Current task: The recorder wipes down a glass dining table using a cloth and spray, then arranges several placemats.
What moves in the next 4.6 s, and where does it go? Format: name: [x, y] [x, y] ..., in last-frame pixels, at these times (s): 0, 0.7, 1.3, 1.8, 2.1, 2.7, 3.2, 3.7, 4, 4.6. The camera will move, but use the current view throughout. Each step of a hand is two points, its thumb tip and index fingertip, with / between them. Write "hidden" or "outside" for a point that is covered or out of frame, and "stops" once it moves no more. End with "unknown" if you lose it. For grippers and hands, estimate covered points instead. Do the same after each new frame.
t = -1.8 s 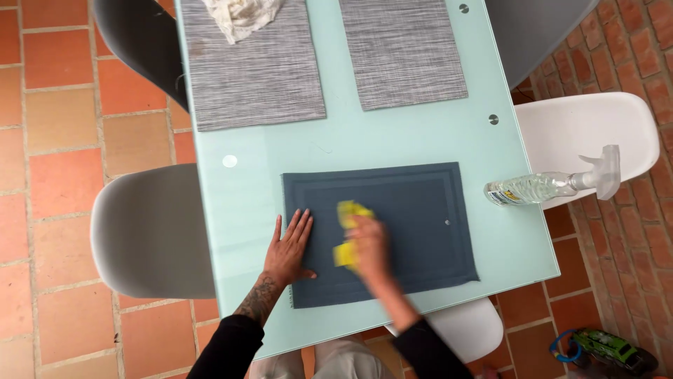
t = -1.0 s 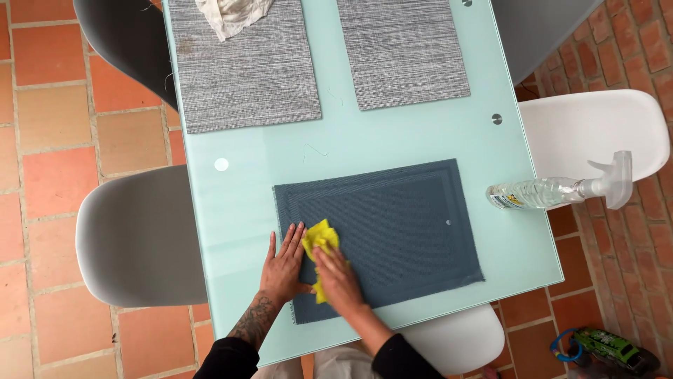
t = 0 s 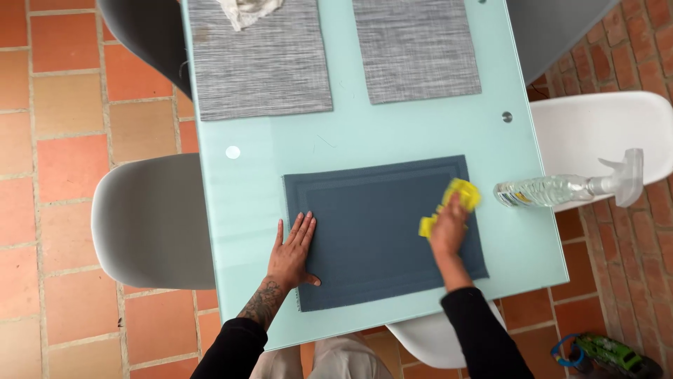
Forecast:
yellow cloth: [452, 205] [416, 177] [454, 204] [329, 271] [422, 228] [335, 238] [333, 265] [238, 244] [213, 150] [204, 126]
left hand: [317, 291]/[312, 219] [323, 277]/[298, 233] [324, 290]/[311, 240] [321, 290]/[308, 245] [327, 304]/[316, 258] [173, 301]/[174, 284] [102, 268]/[106, 248] [117, 165]/[125, 151] [193, 110]/[206, 87] [199, 101]/[220, 79]
right hand: [440, 212]/[450, 194] [404, 188]/[406, 168] [444, 216]/[445, 197] [338, 292]/[325, 271] [411, 235]/[415, 213] [332, 251]/[328, 228] [332, 275]/[328, 253] [247, 248]/[247, 227] [219, 155]/[219, 140] [202, 129]/[204, 121]

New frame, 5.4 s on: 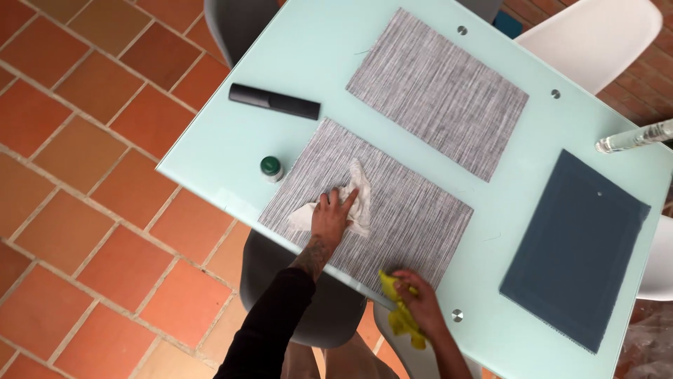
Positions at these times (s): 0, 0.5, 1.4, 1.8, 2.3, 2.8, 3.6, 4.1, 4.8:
yellow cloth: [401, 305] [396, 272] [399, 224] [400, 248] [478, 239] [492, 238] [472, 363] [374, 228] [451, 227]
crumpled white rag: [339, 206] [326, 83] stops
grey woven placemat: [366, 208] [366, 208] [366, 208] [366, 208] [366, 208] [397, 239] [407, 244] [402, 249] [402, 249]
left hand: [349, 216]/[356, 179] [337, 196]/[335, 168] [314, 234]/[313, 208] [311, 246]/[303, 219] [345, 210]/[359, 195] [363, 182]/[373, 157] [341, 279]/[354, 264] [365, 284]/[352, 219] [361, 282]/[348, 214]
right hand: [400, 284]/[398, 281] [404, 255]/[402, 245] [406, 238]/[406, 216] [401, 264]/[399, 241] [476, 225]/[499, 201] [485, 227]/[496, 222] [473, 343]/[478, 332] [359, 245]/[362, 229] [456, 238]/[450, 231]

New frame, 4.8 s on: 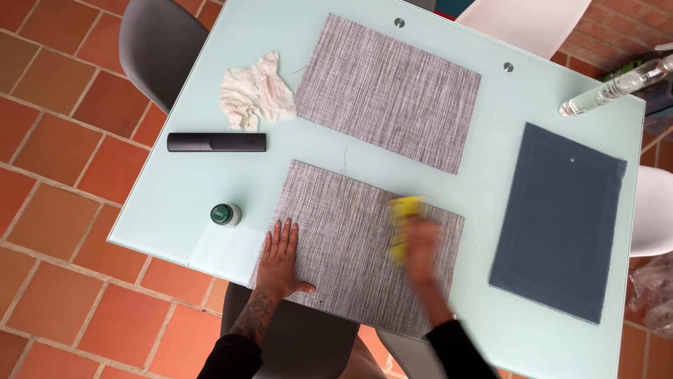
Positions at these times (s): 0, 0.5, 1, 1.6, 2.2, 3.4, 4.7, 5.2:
yellow cloth: [404, 223] [425, 227] [372, 212] [341, 289] [489, 268] stops
clear spray bottle: [620, 85] [620, 85] [620, 85] [620, 85] [620, 85] [635, 252] outside outside
left hand: [314, 295]/[293, 224] [313, 294]/[292, 222] [312, 297]/[292, 225] [314, 292]/[297, 223] [310, 266]/[295, 218] [340, 302]/[317, 234] [424, 337]/[413, 299] [344, 248]/[338, 229]
right hand: [412, 234]/[405, 227] [416, 220]/[418, 225] [364, 211]/[366, 213] [330, 284]/[338, 287] [583, 151]/[579, 150] [651, 217]/[660, 200] [609, 295]/[594, 272] outside

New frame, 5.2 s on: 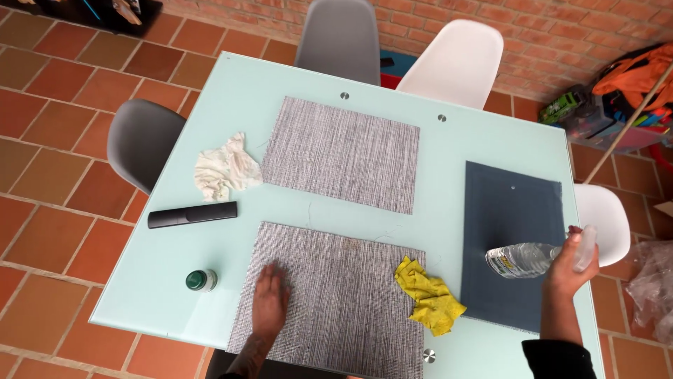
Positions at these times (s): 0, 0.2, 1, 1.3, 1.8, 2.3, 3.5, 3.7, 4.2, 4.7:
yellow cloth: [429, 297] [429, 297] [369, 239] [331, 236] [313, 245] [312, 237] [300, 299] [387, 284] [357, 285] [337, 295]
clear spray bottle: [538, 258] [529, 242] [490, 222] stops
left hand: [288, 288]/[282, 270] [278, 262]/[271, 246] [282, 234]/[279, 212] [276, 236]/[278, 215] [278, 234]/[279, 213] [280, 232]/[280, 214] [279, 232]/[280, 213] [278, 231]/[279, 211] [276, 230]/[276, 211] [327, 301]/[303, 254]
right hand: [573, 233]/[573, 229] [557, 225]/[573, 223] [368, 250]/[373, 240] [331, 244]/[332, 240] [311, 245]/[315, 237] [337, 237]/[339, 231] [294, 299]/[296, 288] [375, 287]/[381, 277] [350, 289]/[349, 286] [336, 294]/[334, 288]

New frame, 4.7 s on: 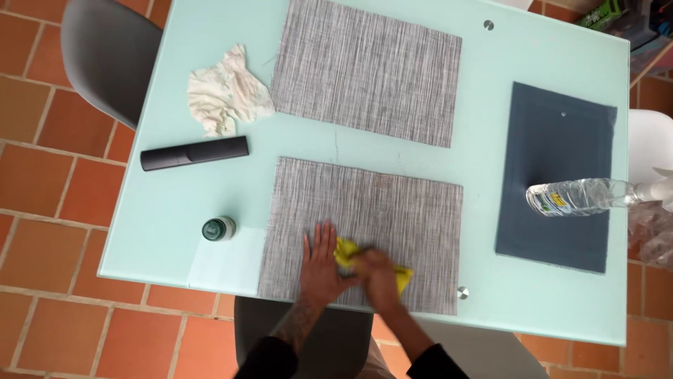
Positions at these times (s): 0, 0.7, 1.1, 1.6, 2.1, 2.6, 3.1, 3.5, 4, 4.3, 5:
yellow cloth: [368, 263] [381, 224] [387, 258] [367, 251] [397, 169] [430, 174] [454, 204] [565, 236] [461, 307] [391, 251] [450, 225]
grey woven placemat: [363, 235] [363, 235] [363, 235] [363, 235] [363, 235] [363, 235] [375, 245] [424, 189] [380, 244] stops
left hand: [362, 275]/[332, 225] [360, 286]/[326, 225] [360, 286]/[326, 225] [361, 284]/[327, 226] [360, 285]/[326, 226] [358, 284]/[326, 225] [320, 193]/[320, 156] [317, 192]/[322, 179] [300, 280]/[310, 272] [330, 288]/[316, 235] [322, 295]/[309, 222]
right hand: [367, 263]/[365, 256] [373, 227]/[368, 221] [376, 263]/[372, 254] [371, 240]/[370, 234] [383, 175]/[382, 169] [428, 179]/[430, 168] [442, 217]/[453, 190] [554, 241]/[564, 225] [460, 315]/[460, 299] [390, 245]/[403, 230] [442, 238]/[441, 217]

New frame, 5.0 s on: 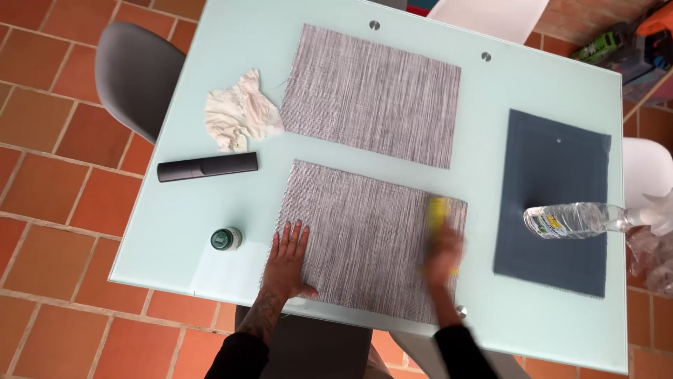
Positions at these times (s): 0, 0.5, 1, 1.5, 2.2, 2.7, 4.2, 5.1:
yellow cloth: [439, 230] [449, 273] [330, 195] [388, 247] [423, 292] [333, 301] [272, 101] [253, 94]
crumpled white rag: [242, 113] [242, 113] [242, 113] [242, 113] [242, 113] [242, 113] outside outside
left hand: [315, 298]/[304, 227] [318, 295]/[303, 224] [318, 296]/[304, 225] [326, 301]/[308, 228] [296, 351]/[304, 315] [120, 285]/[126, 269] outside outside
right hand: [431, 243]/[430, 222] [442, 281]/[445, 269] [344, 201]/[338, 183] [417, 255]/[410, 242] [432, 286]/[428, 272] [342, 299]/[339, 278] [254, 87]/[277, 88] [243, 88]/[258, 87]

